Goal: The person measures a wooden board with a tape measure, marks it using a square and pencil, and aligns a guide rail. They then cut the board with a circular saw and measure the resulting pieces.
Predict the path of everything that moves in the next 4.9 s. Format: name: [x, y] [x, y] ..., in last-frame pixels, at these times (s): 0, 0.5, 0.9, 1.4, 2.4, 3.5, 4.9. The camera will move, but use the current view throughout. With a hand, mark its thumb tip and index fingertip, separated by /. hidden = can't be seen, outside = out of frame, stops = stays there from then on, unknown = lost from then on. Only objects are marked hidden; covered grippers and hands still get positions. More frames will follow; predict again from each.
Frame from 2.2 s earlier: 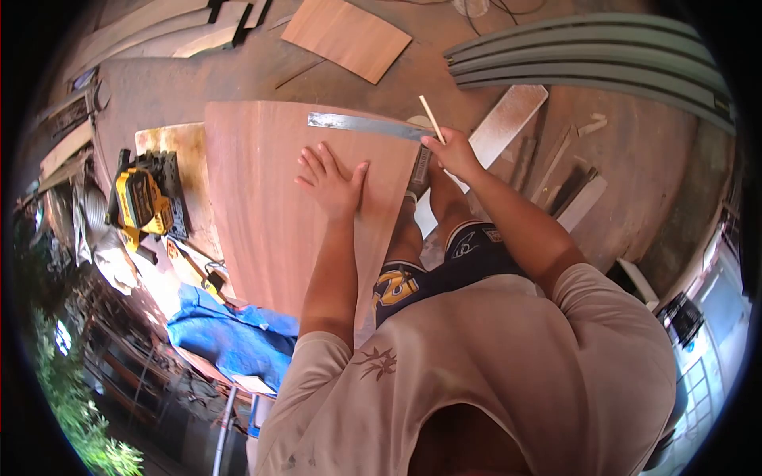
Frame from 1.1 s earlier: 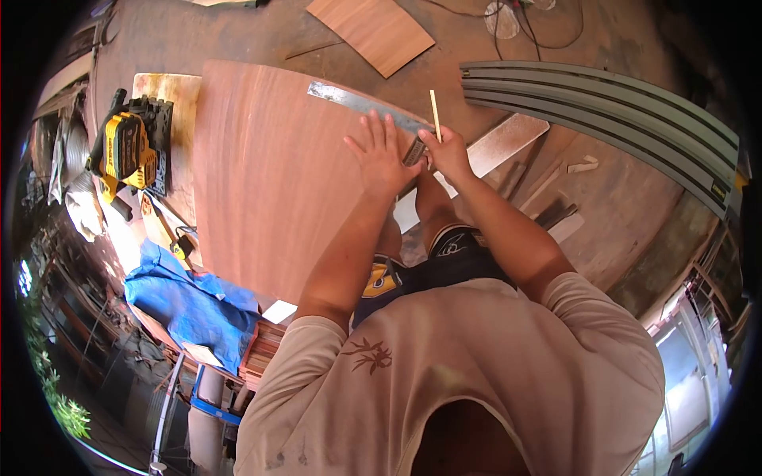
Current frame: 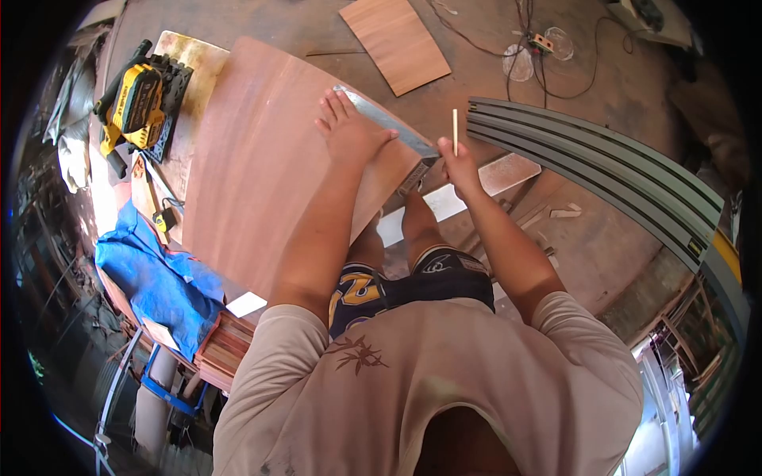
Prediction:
pale wooden pencil: [455, 132] [442, 150] [442, 148] [464, 138] [378, 79] [379, 87] [479, 167]
right hand: [436, 145]/[436, 150] [420, 175]/[427, 175] [420, 175]/[426, 175] [448, 150]/[437, 160] [345, 85]/[344, 80] [350, 92]/[350, 88] [453, 164]/[456, 164]

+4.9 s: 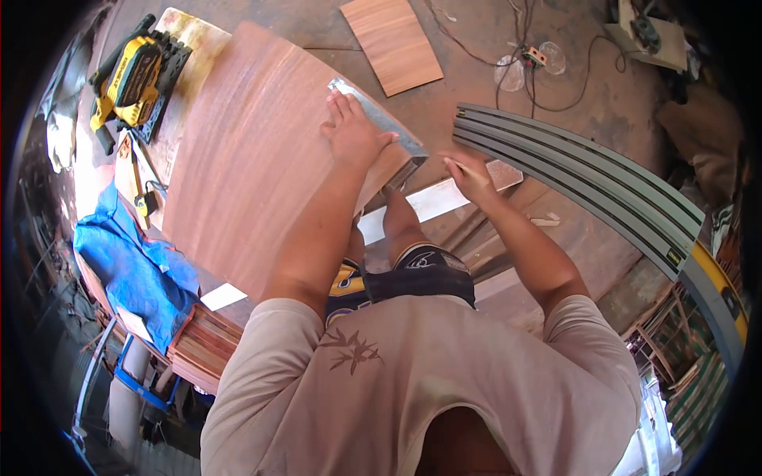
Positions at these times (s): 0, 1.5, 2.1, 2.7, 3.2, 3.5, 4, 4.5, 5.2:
steel try square with dark handle: [386, 120] [138, 168] [145, 159] stops
pale wooden pencil: [467, 169] [172, 130] [176, 129] [176, 129] hidden hidden hidden hidden hidden
large reddish wooden board: [269, 155] [269, 155] [274, 164] [288, 145] [284, 149] [287, 153] [282, 168] stops
long aluminium guide rail: [593, 164] [593, 164] [593, 164] [593, 164] [593, 164] [597, 175] [592, 205] [572, 125] [330, 110]
left hand: [396, 134]/[348, 93] [161, 170]/[147, 165] [211, 253]/[201, 258] [247, 219]/[215, 215] [339, 188]/[297, 164] [333, 187]/[276, 170] [463, 236]/[461, 212] [522, 96]/[538, 91] [264, 91]/[270, 97]
right hand: [442, 164]/[445, 164] [173, 154]/[162, 134] [370, 107]/[393, 110] [496, 126]/[511, 115] [673, 247]/[697, 251] [687, 228]/[702, 235] [680, 322]/[691, 308] [659, 338]/[658, 329] [476, 211]/[474, 207]

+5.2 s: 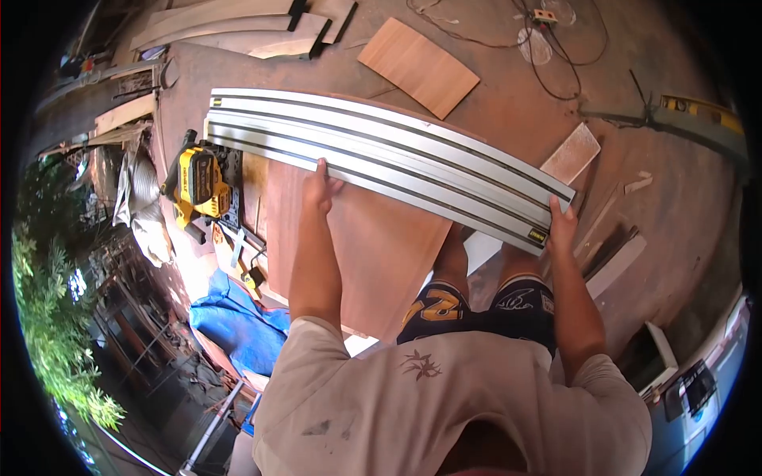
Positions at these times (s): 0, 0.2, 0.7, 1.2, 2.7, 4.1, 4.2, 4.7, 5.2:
long aluminium guide rail: [393, 152] [389, 155] [389, 155] [387, 162] [400, 175] stops
left hand: [318, 159]/[327, 162] [326, 166]/[330, 176] [272, 142]/[272, 155] stops
right hand: [554, 198]/[552, 195] [549, 202]/[547, 201] [547, 179]/[563, 169] [472, 150]/[489, 151] [475, 154]/[495, 154] stops

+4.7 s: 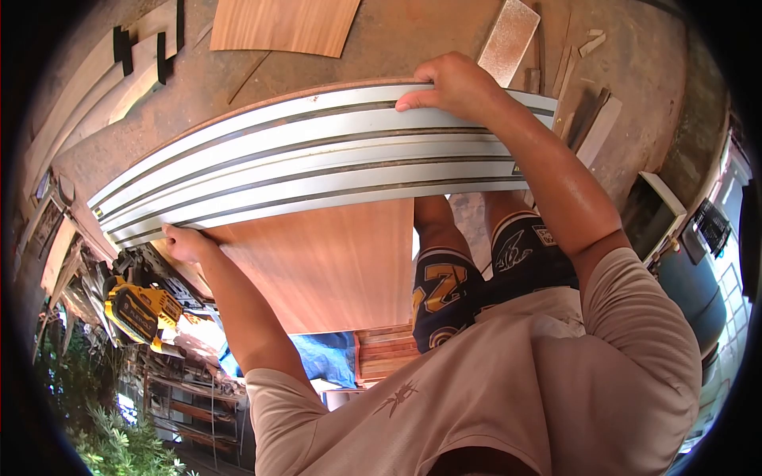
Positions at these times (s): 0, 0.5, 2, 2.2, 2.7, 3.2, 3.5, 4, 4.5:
long aluminium guide rail: [319, 149] [319, 148] [282, 155] [273, 154] [279, 154] [286, 153] [286, 154] [299, 153] [315, 149]

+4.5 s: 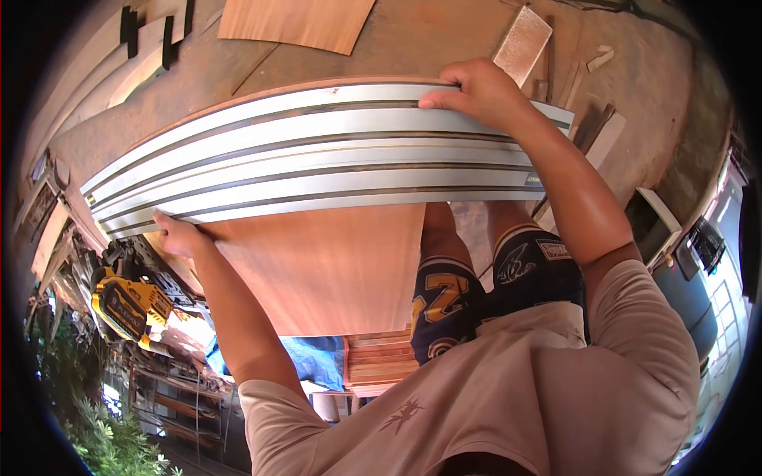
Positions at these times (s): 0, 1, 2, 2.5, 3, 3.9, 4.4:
long aluminium guide rail: [324, 146] [291, 150] [200, 171] [262, 186] stops
yellow and black circular saw: [131, 306] [131, 306] [131, 306] [141, 311] [138, 286] [162, 313] [176, 393]
left hand: [156, 210]/[177, 220] [156, 211]/[176, 224] [185, 248]/[169, 266] [252, 293]/[237, 304] stops
right hand: [422, 105]/[456, 97] [422, 104]/[454, 98] [303, 241]/[264, 217] [121, 347]/[106, 358] [131, 336]/[118, 333] [157, 365]/[151, 358] [175, 459]/[162, 453]

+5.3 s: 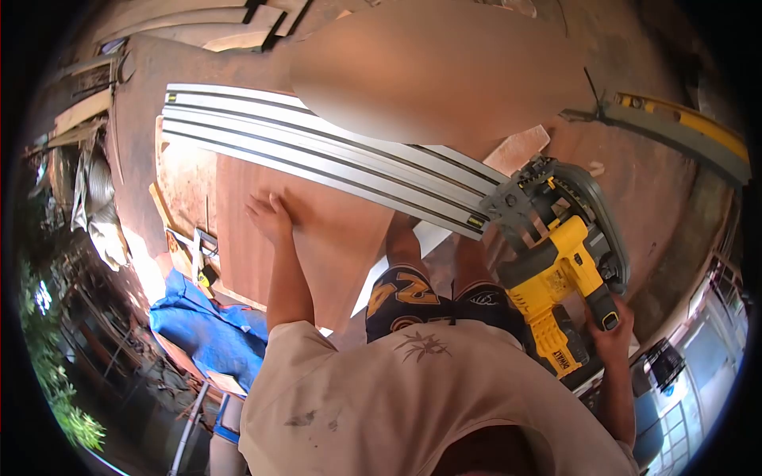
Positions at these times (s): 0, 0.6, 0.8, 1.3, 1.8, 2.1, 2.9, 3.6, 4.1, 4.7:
long aluminium guide rail: [339, 149] [339, 149] [339, 149] [339, 149] [339, 149] [339, 149] [339, 149] [392, 132] [403, 128] [334, 126]
yellow and black circular saw: [560, 262] [552, 263] [549, 265] [511, 260] [499, 273] [510, 271] [534, 261] [541, 237] [543, 233] [412, 260]
left hand: [274, 196]/[250, 197] [259, 217]/[237, 220] [242, 244]/[223, 250] [216, 238]/[206, 244] [210, 250]/[206, 250] [220, 241]/[206, 242] [206, 241]/[198, 245] [340, 154]/[288, 109] [338, 156]/[286, 110] [249, 186]/[243, 177]
right hand: [591, 313]/[599, 296] [579, 323]/[587, 306] [583, 320]/[594, 308] [563, 344]/[574, 326] [557, 356]/[566, 329] [573, 345]/[583, 311] [580, 347]/[593, 318] [574, 313]/[582, 285] [574, 301]/[581, 276] [455, 318]/[448, 284]

